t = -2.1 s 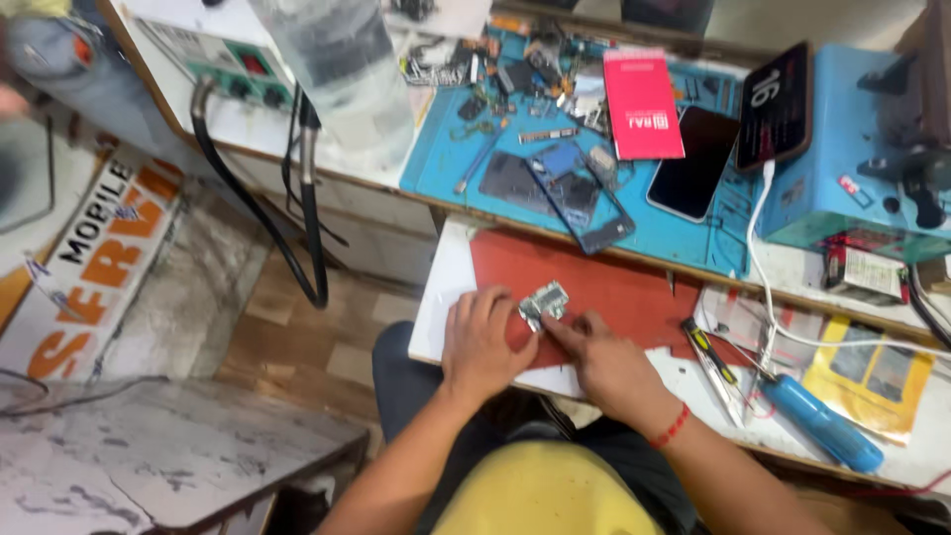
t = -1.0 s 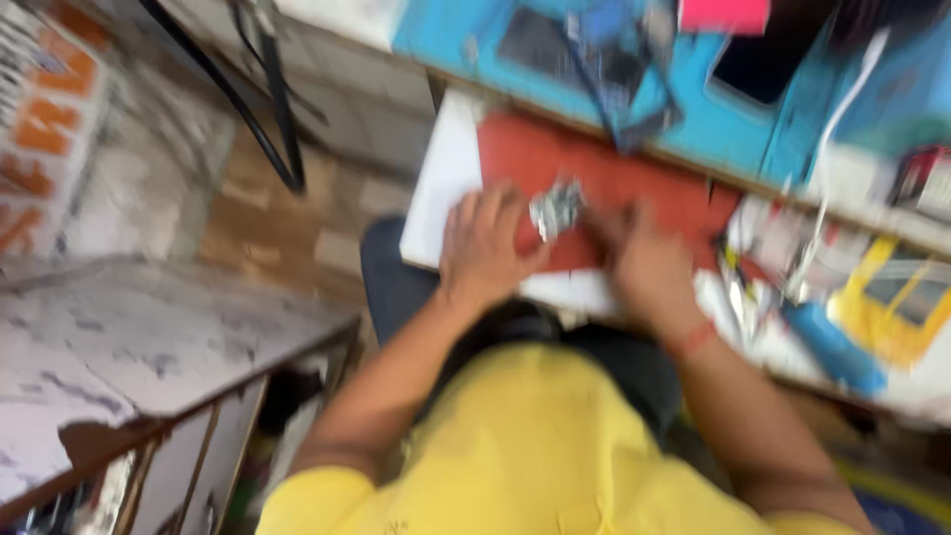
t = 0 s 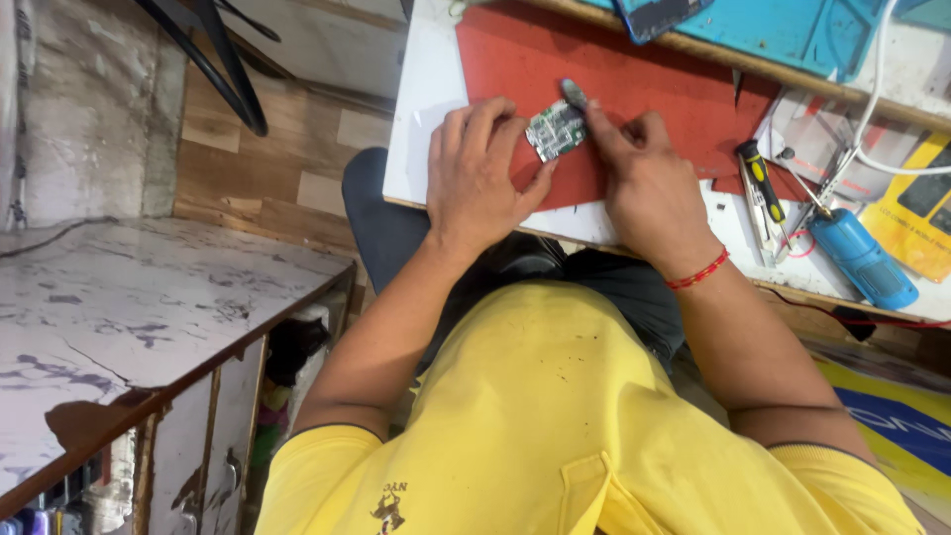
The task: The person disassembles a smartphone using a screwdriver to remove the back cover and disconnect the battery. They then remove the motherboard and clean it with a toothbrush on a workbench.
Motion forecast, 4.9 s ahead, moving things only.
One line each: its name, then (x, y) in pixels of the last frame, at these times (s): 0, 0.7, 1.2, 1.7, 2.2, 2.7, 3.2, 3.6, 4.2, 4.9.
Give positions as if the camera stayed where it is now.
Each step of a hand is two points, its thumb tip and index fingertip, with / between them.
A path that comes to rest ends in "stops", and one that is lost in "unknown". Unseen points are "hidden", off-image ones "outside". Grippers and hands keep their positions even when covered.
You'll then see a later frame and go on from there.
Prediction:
small green circuit board: (557, 131) (561, 132) (561, 123) (564, 125) (565, 123) (562, 120) (555, 122) (561, 117) (565, 113) (570, 114)
purple toothbrush: (584, 103) (596, 112) (568, 152) (591, 114) (598, 89) (580, 127) (570, 96) (580, 124) (556, 141) (563, 150)
left hand: (547, 165)/(524, 121) (548, 168)/(525, 121) (549, 167)/(519, 98) (552, 152)/(529, 103) (551, 167)/(528, 123) (549, 164)/(525, 121) (546, 162)/(524, 118) (546, 161)/(523, 114) (546, 160)/(524, 102) (557, 158)/(533, 111)
right hand: (618, 171)/(585, 122) (620, 179)/(589, 134) (613, 197)/(575, 145) (627, 162)/(593, 111) (626, 159)/(593, 111) (628, 171)/(596, 124) (617, 160)/(581, 106) (620, 167)/(579, 126) (623, 150)/(575, 116) (644, 157)/(585, 126)

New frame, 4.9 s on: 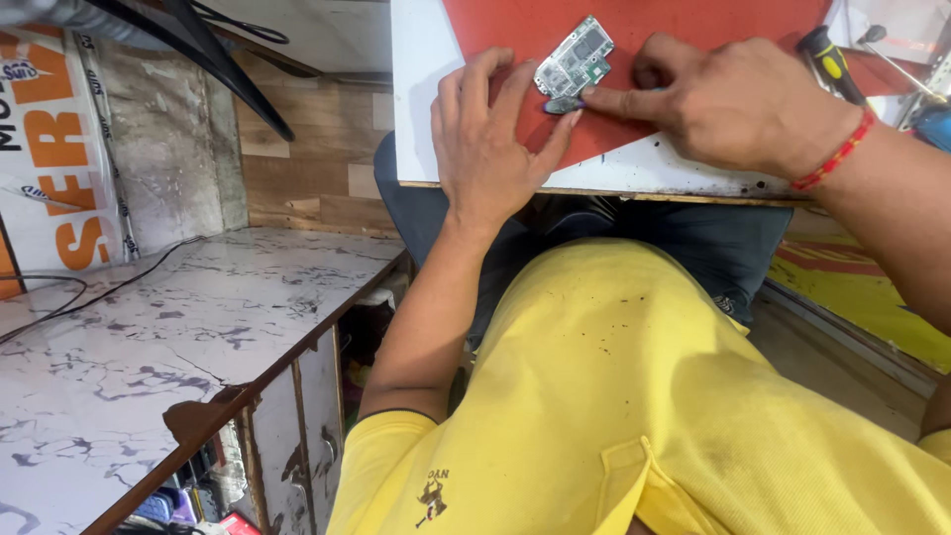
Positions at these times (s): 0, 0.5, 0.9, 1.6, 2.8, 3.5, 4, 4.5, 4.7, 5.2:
purple toothbrush: (578, 103) (595, 69) (600, 91) (619, 52) (572, 101) (571, 93) (577, 91) (598, 46) (594, 53) (597, 34)
right hand: (675, 90)/(598, 70) (667, 118)/(609, 69) (653, 137)/(615, 76) (665, 96)/(630, 41) (651, 108)/(595, 71) (654, 107)/(598, 62) (655, 111)/(597, 67) (656, 98)/(607, 46) (658, 93)/(611, 43) (646, 96)/(596, 51)

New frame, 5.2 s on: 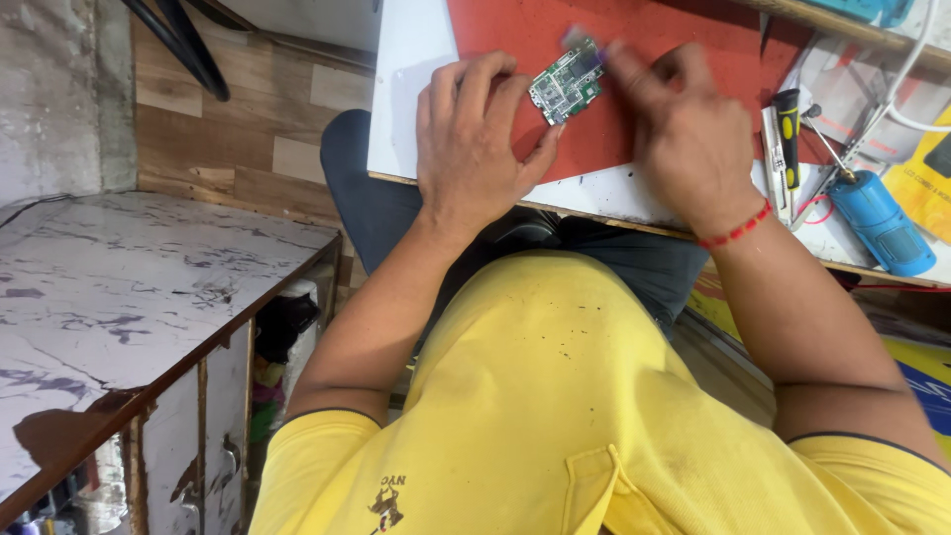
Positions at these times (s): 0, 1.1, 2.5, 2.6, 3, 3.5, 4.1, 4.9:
small green circuit board: (568, 83) (568, 86) (558, 81) (565, 66) (564, 73) (568, 71) (559, 79) (542, 91)
purple toothbrush: (600, 53) (610, 69) (570, 45) (583, 71) (603, 54) (592, 72) (581, 118) (629, 70)
left hand: (552, 132)/(527, 81) (551, 132)/(528, 73) (544, 127)/(524, 77) (543, 125)/(522, 74) (545, 128)/(521, 82) (550, 127)/(526, 80) (559, 133)/(527, 75) (558, 149)/(546, 110)
right hand: (635, 120)/(598, 70) (643, 138)/(603, 78) (628, 116)/(592, 54) (636, 117)/(597, 57) (640, 127)/(603, 73) (641, 126)/(601, 72) (634, 170)/(600, 113) (653, 151)/(635, 84)

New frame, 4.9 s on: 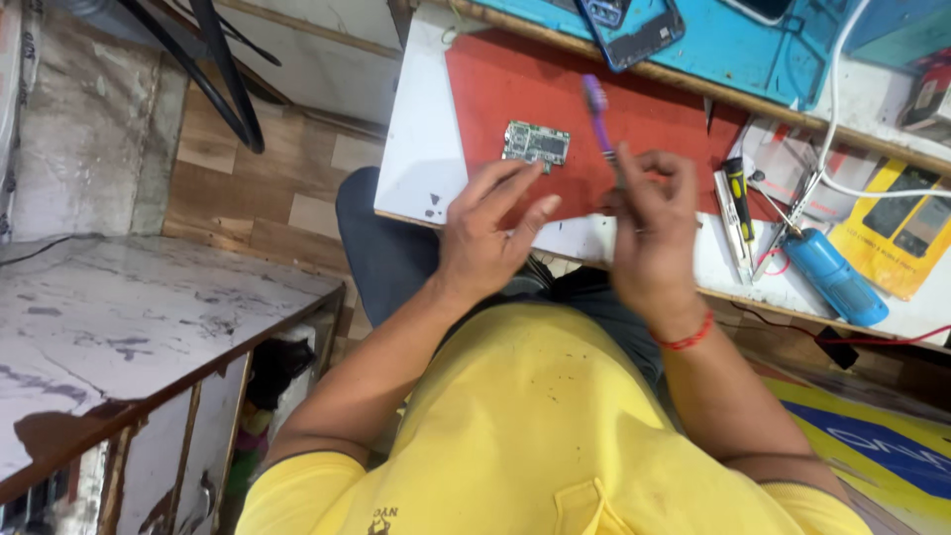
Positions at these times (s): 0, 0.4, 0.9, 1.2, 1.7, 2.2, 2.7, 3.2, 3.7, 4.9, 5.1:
small green circuit board: (536, 144) (536, 144) (532, 145) (532, 149) (535, 153) (521, 160) (513, 157) (523, 165) (523, 165) (513, 162) (512, 158)
purple toothbrush: (605, 140) (523, 184) (507, 170) (502, 145) (506, 167) (516, 182) (513, 184) (499, 174) (498, 178) (481, 160) (478, 158)
left hand: (546, 195)/(538, 164) (507, 200)/(523, 225) (479, 217)/(503, 175) (467, 195)/(488, 145) (468, 229)/(485, 170) (491, 231)/(498, 181) (467, 226)/(486, 177) (476, 218)/(489, 173) (480, 218)/(494, 178) (458, 225)/(476, 174) (460, 225)/(478, 175)
right hand: (624, 206)/(609, 149) (551, 212)/(558, 146) (562, 174)/(561, 122) (555, 178)/(556, 133) (567, 172)/(564, 137) (549, 178)/(553, 148) (545, 178)/(550, 147) (558, 237)/(548, 193) (665, 495)/(644, 497) (541, 175)/(544, 146) (542, 169)/(542, 143)

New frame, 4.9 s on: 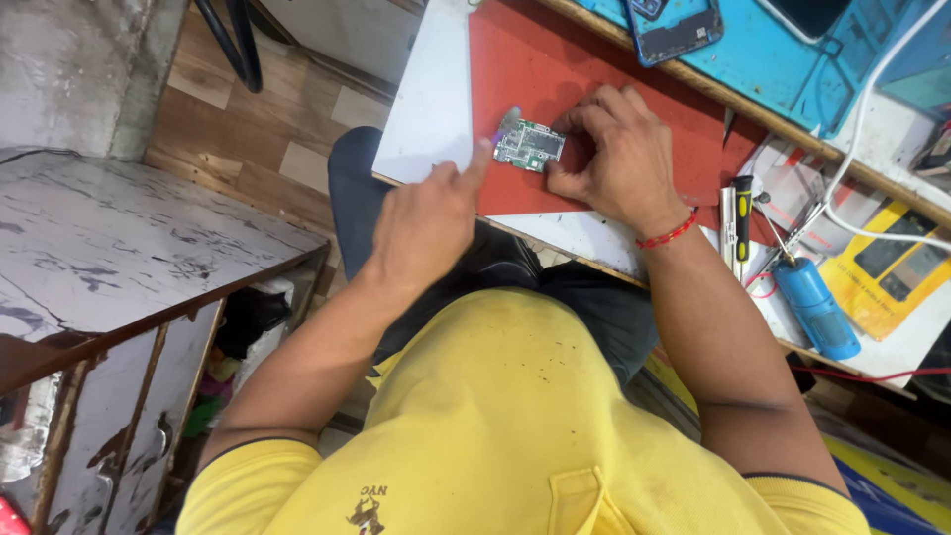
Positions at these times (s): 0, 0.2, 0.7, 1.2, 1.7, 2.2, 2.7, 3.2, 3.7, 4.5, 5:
small green circuit board: (529, 144) (529, 140) (526, 137) (525, 139) (529, 139) (526, 143) (526, 143) (528, 145) (522, 145) (518, 135) (515, 126)
purple toothbrush: (496, 137) (494, 134) (496, 151) (500, 159) (497, 141) (521, 147) (502, 157) (510, 174) (500, 166) (494, 156) (489, 148)
right hand: (555, 163)/(563, 132) (557, 156)/(561, 128) (552, 158)/(559, 125) (555, 159)/(563, 132) (555, 160)/(561, 127) (554, 162)/(559, 127) (559, 161)/(561, 126) (558, 159)/(562, 123) (553, 156)/(560, 127) (521, 167)/(550, 119) (526, 157)/(540, 109)

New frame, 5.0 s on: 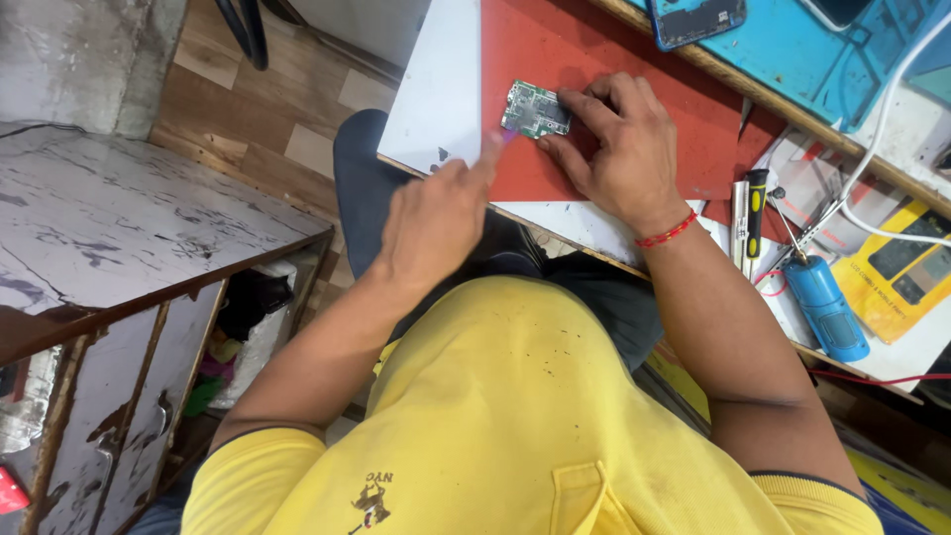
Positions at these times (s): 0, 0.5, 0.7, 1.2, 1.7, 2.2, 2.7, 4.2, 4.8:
purple toothbrush: (508, 134) (509, 131) (492, 113) (524, 134) (504, 126) (500, 109) (502, 116) (532, 137) (523, 130)
left hand: (478, 183)/(493, 136) (480, 183)/(491, 134) (456, 170)/(478, 109) (470, 180)/(501, 122) (471, 185)/(501, 134) (462, 180)/(496, 127) (460, 171)/(494, 121) (491, 182)/(524, 132) (491, 181)/(516, 131)
right hand: (546, 144)/(562, 94) (550, 142)/(566, 97) (558, 141)/(562, 97) (557, 139)/(564, 98) (565, 144)/(567, 104) (567, 146)/(573, 110) (563, 145)/(571, 111) (573, 143)/(578, 105) (576, 147)/(582, 108)

